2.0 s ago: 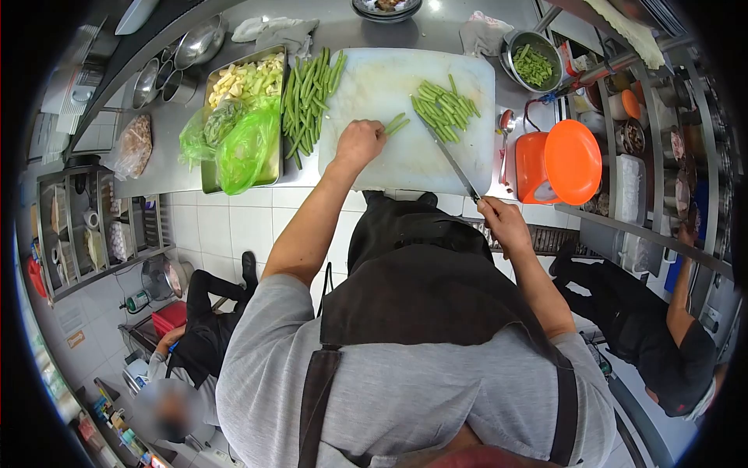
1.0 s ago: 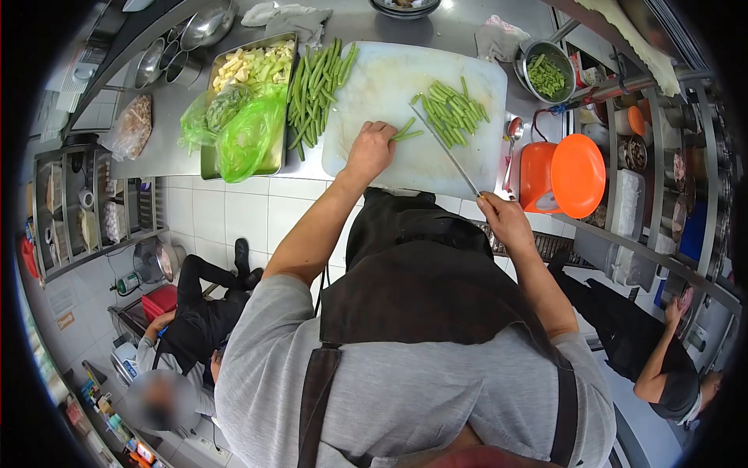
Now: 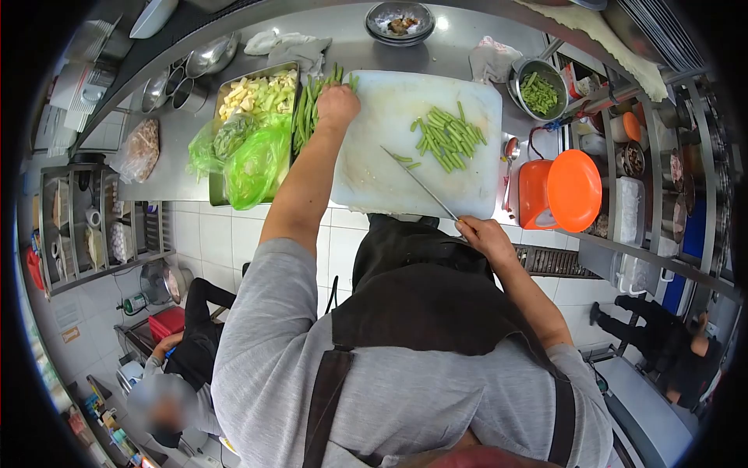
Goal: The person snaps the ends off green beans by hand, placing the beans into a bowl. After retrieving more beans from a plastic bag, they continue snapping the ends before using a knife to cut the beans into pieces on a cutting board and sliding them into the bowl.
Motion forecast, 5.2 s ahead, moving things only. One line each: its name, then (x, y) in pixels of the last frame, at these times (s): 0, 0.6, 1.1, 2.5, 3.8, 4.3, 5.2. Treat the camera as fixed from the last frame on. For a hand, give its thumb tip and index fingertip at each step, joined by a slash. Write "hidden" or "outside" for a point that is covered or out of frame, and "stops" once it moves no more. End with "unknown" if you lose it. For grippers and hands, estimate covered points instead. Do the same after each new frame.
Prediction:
knife with orange handle: (430, 192) (455, 177) (444, 176) (497, 165) (455, 193) (445, 175) (256, 179)
small bunch of green beans: (344, 84) (410, 152) (402, 163) (414, 153) hidden hidden hidden
heap of cut green beans: (448, 136) (448, 136) (448, 136) (448, 136) (427, 128) (402, 112) (225, 179)
left hand: (348, 94)/(344, 91) (401, 162)/(401, 152) (389, 177)/(387, 164) (359, 105)/(358, 101) (441, 140)/(437, 127) (410, 117)/(403, 104) (225, 173)/(223, 171)
right hand: (459, 225)/(462, 225) (479, 219)/(480, 218) (474, 222)/(476, 214) (496, 202)/(506, 191) (460, 225)/(467, 201) (452, 211)/(461, 182) (277, 189)/(269, 171)

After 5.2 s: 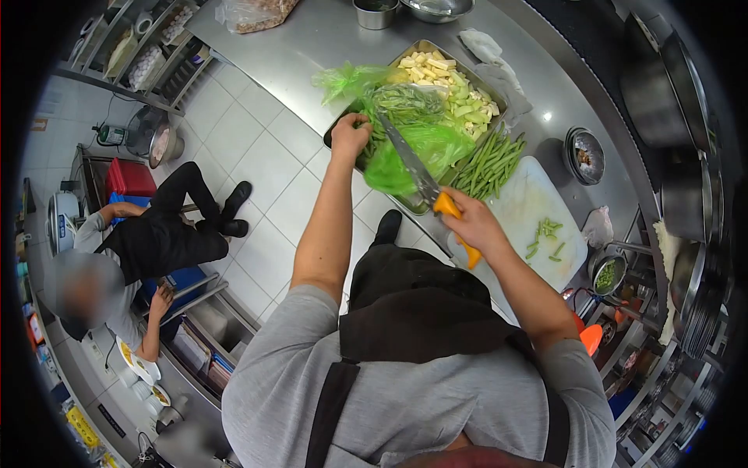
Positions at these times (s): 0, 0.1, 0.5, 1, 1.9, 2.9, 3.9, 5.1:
knife with orange handle: (424, 183) (442, 191) (529, 223) (550, 291) (508, 289) (431, 146) (528, 267) (540, 291)
handful of green bean pieces: (546, 239) (546, 239) (546, 239) (546, 239) (518, 249) hidden hidden hidden
small bunch of green beans: hidden hidden hidden hidden hidden hidden (526, 149) (529, 114)
left hand: (368, 126)/(362, 120) (364, 131)/(360, 123) (387, 123)/(388, 116) (543, 217)/(546, 210) (534, 260)/(541, 250) (369, 109)/(368, 101) (522, 164)/(519, 158) (530, 128)/(526, 107)
right hand: (445, 217)/(442, 188) (465, 233)/(460, 203) (521, 274)/(534, 252) (534, 319)/(549, 303) (501, 309)/(510, 293) (439, 183)/(444, 155) (510, 302)/(526, 288) (525, 326)/(537, 312)

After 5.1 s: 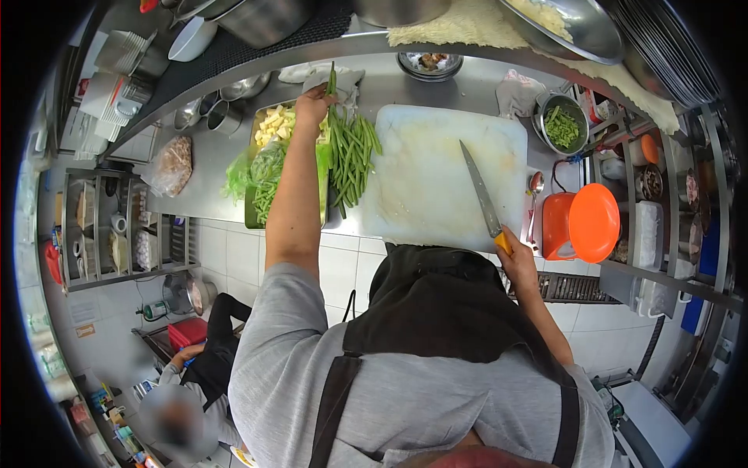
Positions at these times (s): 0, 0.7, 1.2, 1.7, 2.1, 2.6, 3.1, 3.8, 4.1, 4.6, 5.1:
knife with orange handle: (486, 205) (495, 209) (497, 206) (482, 204) (480, 203) (471, 215) (466, 204) (449, 210) (484, 197) (467, 212) (500, 201)
small bunch of green beans: (331, 89) (459, 161) (446, 176) (442, 180) (444, 185) (440, 186) stops
small bunch of green beans: hidden hidden hidden hidden hidden hidden (372, 137) (372, 137) (359, 128) (368, 134) (446, 157)
left hand: (337, 97)/(328, 86) (456, 162)/(460, 147) (427, 179)/(427, 170) (429, 183)/(428, 171) (430, 195)/(432, 180) (429, 193)/(433, 181) (403, 186)/(405, 171) (415, 192)/(414, 179) (379, 140)/(368, 135) (375, 143)/(369, 137) (438, 162)/(442, 149)
right hand: (498, 250)/(503, 226) (500, 253)/(506, 231) (506, 250)/(512, 227) (504, 245)/(500, 220) (497, 245)/(499, 234) (499, 251)/(499, 249) (490, 245)/(491, 240) (475, 246)/(476, 244) (501, 238)/(504, 230) (490, 250)/(492, 242) (513, 239)/(510, 236)

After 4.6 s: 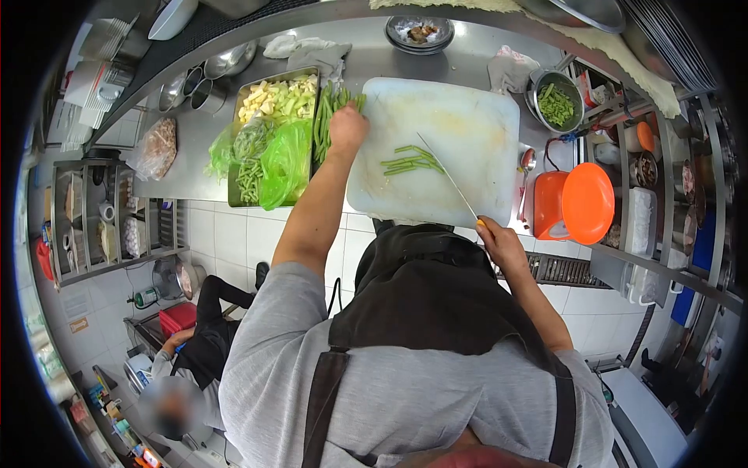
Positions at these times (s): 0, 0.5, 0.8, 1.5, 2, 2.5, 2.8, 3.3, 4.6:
knife with orange handle: (456, 187) (490, 177) (486, 169) (473, 167) (462, 168) (475, 165) (471, 168) (460, 156) (429, 192)
small bunch of green beans: (411, 161) (411, 161) (411, 161) (411, 161) (411, 161) (411, 161) (411, 161) (411, 161) (420, 148)
small bunch of green beans: (353, 106) (434, 130) (426, 134) (424, 135) (428, 132) (445, 124) (447, 125) (448, 120) (419, 143)
left hand: (360, 116)/(354, 110) (425, 135)/(430, 122) (407, 127)/(411, 118) (402, 137)/(403, 130) (417, 142)/(420, 132) (431, 136)/(434, 129) (431, 134)/(432, 127) (430, 136)/(434, 130) (426, 144)/(421, 133)
right hand: (480, 227)/(482, 219) (503, 216)/(500, 214) (502, 210)/(501, 208) (491, 207)/(491, 205) (486, 207)/(488, 202) (496, 206)/(496, 204) (498, 207)/(498, 205) (482, 191)/(483, 191) (433, 220)/(441, 201)

